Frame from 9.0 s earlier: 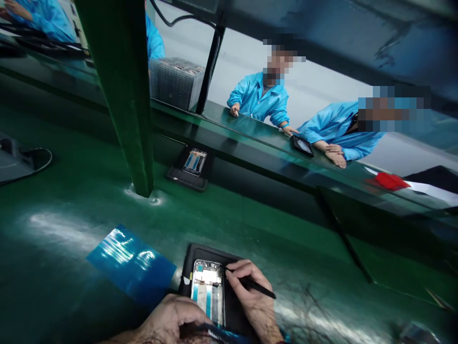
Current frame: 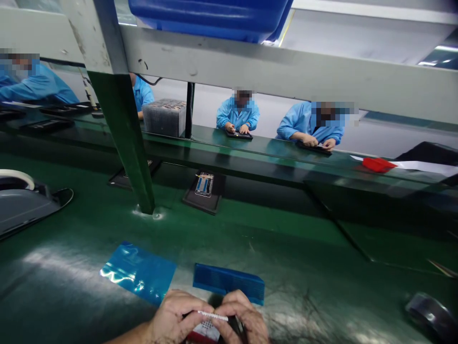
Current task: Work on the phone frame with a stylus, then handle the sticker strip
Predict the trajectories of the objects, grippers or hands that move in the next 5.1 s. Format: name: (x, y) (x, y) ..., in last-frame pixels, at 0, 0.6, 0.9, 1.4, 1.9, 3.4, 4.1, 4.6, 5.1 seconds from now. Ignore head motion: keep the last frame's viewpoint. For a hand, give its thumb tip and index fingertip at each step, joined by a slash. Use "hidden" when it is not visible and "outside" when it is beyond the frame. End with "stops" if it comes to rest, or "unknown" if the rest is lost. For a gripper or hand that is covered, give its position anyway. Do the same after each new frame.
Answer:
black tweezer-like stylus: (239, 328) (240, 328) (237, 331) (236, 333) hidden (246, 321) (247, 319) (288, 328) (331, 338)
white and red dot sticker strip: (208, 328) (208, 328) (207, 329) (206, 334) (205, 326) (204, 325) (209, 315) (199, 293) (183, 275)
left hand: (208, 321)/(216, 317) (210, 325)/(216, 310) (211, 325)/(214, 315) (209, 322)/(212, 322) (210, 305)/(211, 308) (208, 293)/(208, 302) (214, 308)/(212, 306) (200, 285)/(199, 283) (188, 274)/(179, 259)
right hand: (217, 315)/(216, 319) (207, 310)/(212, 306) (213, 313)/(211, 311) (219, 319)/(211, 322) unknown

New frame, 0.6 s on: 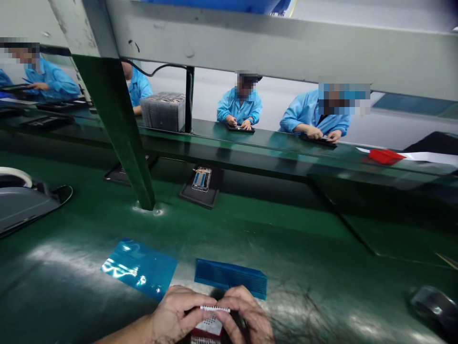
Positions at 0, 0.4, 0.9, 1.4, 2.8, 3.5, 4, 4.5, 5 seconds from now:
black tweezer-like stylus: (242, 324) (239, 327) (238, 329) hidden (248, 317) (249, 314) (291, 323) (335, 332) outside
white and red dot sticker strip: (210, 324) (208, 326) (207, 330) (206, 322) (206, 320) (211, 310) (201, 288) (183, 271) (181, 254)
left hand: (212, 322)/(218, 307) (212, 322)/(216, 311) (210, 319)/(214, 318) (211, 302)/(212, 304) (210, 289)/(210, 297) (215, 304)/(213, 301) (201, 280)/(200, 278) (189, 270)/(179, 255) (181, 251)/(178, 247)
right hand: (208, 306)/(213, 301) (214, 310)/(212, 307) (221, 315)/(213, 318) unknown

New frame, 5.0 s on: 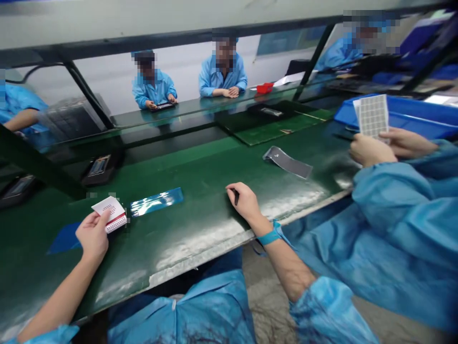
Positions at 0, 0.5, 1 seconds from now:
black tweezer-like stylus: (236, 197) (237, 202) (235, 207)
right hand: (230, 190)/(225, 190) (232, 196)/(228, 198) (226, 202)/(225, 201)

